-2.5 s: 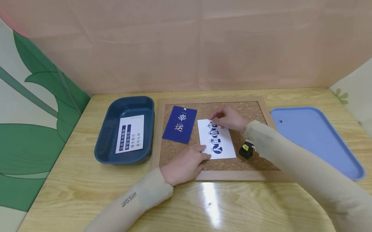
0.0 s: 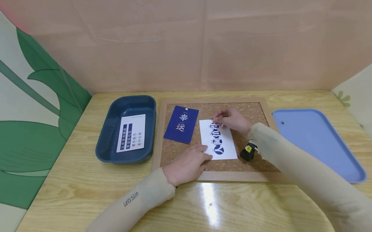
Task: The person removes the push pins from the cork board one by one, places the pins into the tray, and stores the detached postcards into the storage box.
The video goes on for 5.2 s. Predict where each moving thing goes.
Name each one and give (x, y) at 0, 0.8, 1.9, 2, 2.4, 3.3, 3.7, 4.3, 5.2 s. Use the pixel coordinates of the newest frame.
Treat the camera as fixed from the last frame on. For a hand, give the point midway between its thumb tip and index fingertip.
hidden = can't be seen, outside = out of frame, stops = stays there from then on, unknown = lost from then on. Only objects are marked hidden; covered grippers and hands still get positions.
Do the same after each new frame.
small metal push pin: (214, 121) (218, 120) (233, 117) (235, 117) (242, 115) (264, 113) (278, 114) (286, 116) (287, 121)
right hand: (222, 119) (224, 118) (239, 116) (241, 115) (248, 113) (271, 111) (283, 111) (291, 114) (294, 118)

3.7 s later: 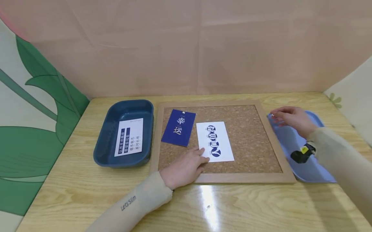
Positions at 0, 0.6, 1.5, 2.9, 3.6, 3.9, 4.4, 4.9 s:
small metal push pin: (272, 115) (280, 117) (281, 122) hidden (284, 124) stops
right hand: (278, 112) (286, 115) (288, 120) (254, 112) (233, 120) (231, 122) (229, 125) (229, 125)

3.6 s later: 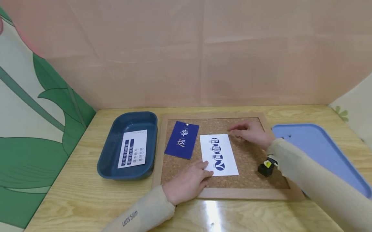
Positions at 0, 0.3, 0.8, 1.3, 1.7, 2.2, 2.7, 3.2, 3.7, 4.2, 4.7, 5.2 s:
right hand: (236, 132) (235, 133) (233, 136) stops

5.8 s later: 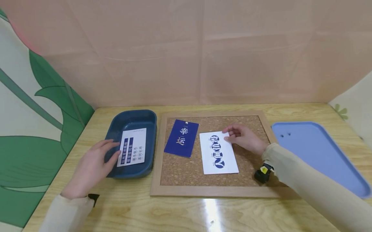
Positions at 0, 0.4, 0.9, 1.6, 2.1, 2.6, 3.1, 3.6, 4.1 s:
left hand: (125, 148) (119, 148) (112, 149) (110, 148) (109, 150) (108, 148) stops

